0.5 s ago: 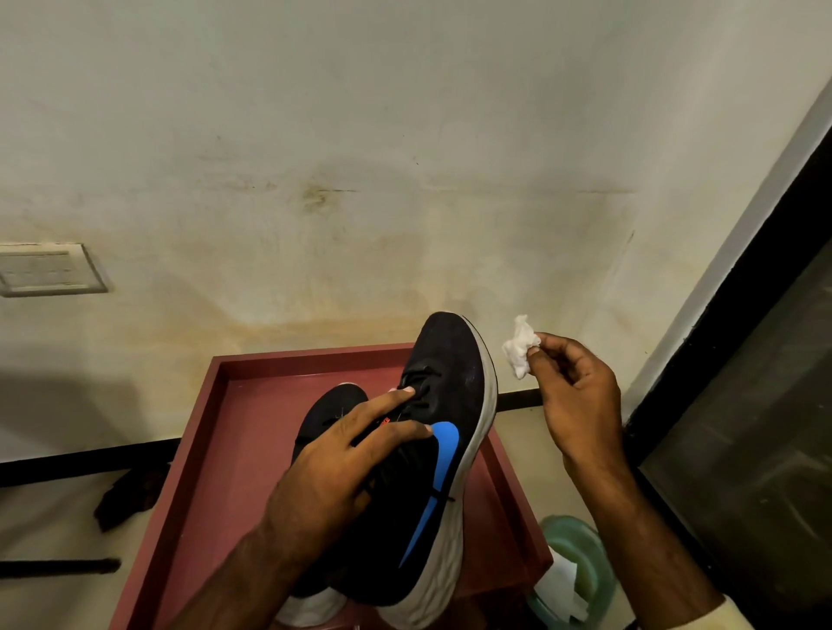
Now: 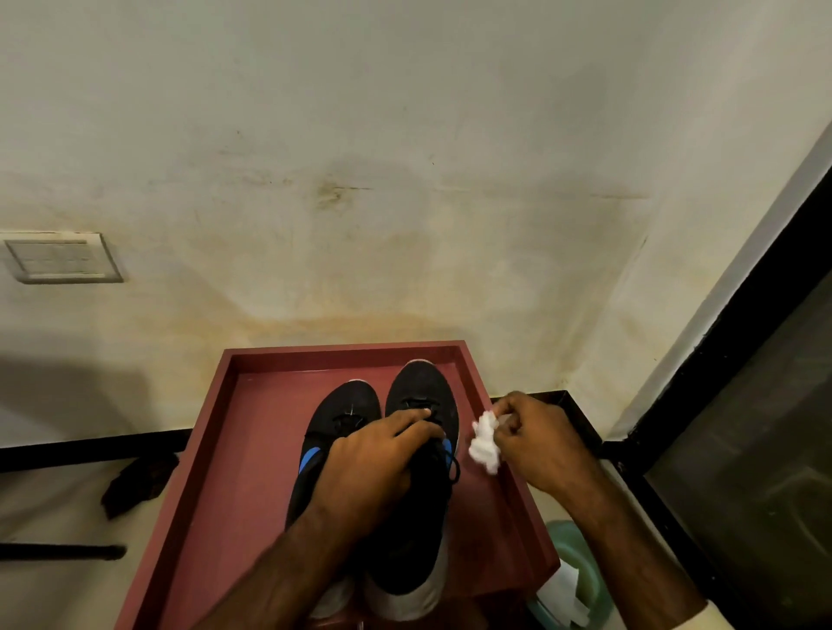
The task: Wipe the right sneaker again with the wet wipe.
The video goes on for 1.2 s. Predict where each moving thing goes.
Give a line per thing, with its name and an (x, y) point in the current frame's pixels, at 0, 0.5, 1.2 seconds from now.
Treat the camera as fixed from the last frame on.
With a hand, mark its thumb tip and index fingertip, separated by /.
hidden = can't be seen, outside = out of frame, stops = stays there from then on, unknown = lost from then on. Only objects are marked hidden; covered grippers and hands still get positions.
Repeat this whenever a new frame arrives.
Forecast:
black sneaker with blue swoosh: (416, 491) (414, 513) (414, 511)
crumpled white wet wipe: (485, 442) (469, 505) hidden
left hand: (411, 451)/(444, 422) (414, 457)/(436, 433) (328, 500)/(334, 419)
right hand: (504, 424)/(496, 418) (499, 494)/(476, 488) (421, 513)/(423, 483)

